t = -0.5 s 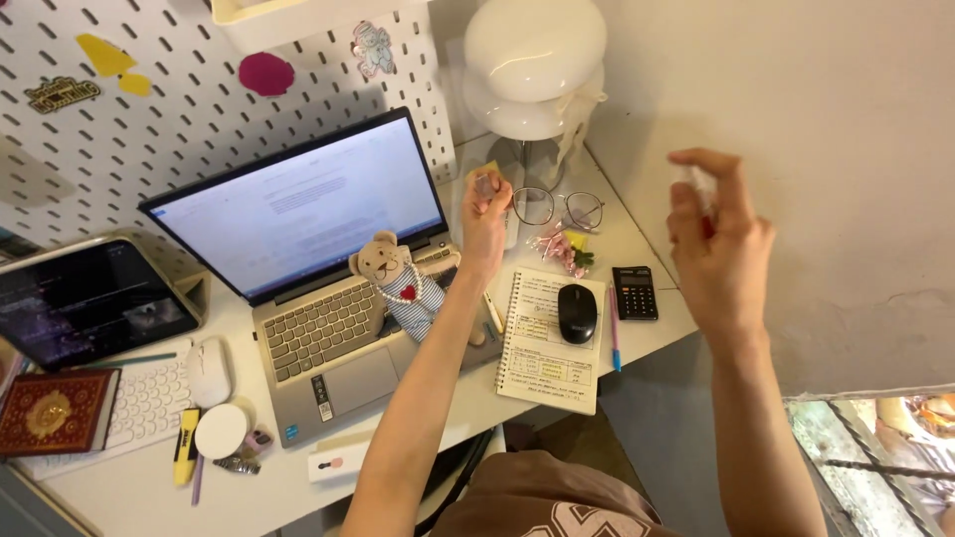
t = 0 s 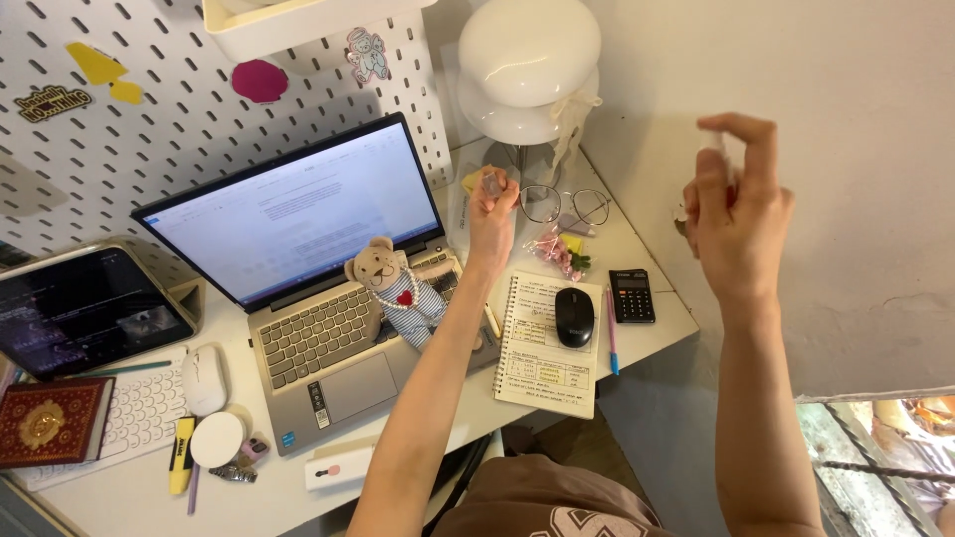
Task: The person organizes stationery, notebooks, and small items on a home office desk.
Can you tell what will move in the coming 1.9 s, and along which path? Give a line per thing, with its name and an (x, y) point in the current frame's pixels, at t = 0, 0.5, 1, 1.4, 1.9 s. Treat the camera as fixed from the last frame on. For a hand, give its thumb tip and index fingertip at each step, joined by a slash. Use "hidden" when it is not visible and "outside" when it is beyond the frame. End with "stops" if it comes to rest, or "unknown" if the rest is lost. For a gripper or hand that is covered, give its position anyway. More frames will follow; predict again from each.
round wire-frame eyeglasses: (564, 203) (559, 200) (549, 204) (542, 202) (549, 206)
small spray bottle: (721, 167) (686, 146) (644, 162) (661, 200) (802, 163)
left hand: (516, 189)/(504, 182) (509, 183)/(498, 180) (500, 186)/(490, 179) (491, 190)/(480, 181) (461, 176)/(474, 181)
right hand: (701, 150)/(697, 133) (672, 133)/(672, 115) (633, 155)/(635, 140) (648, 184)/(643, 182) (805, 149)/(803, 127)

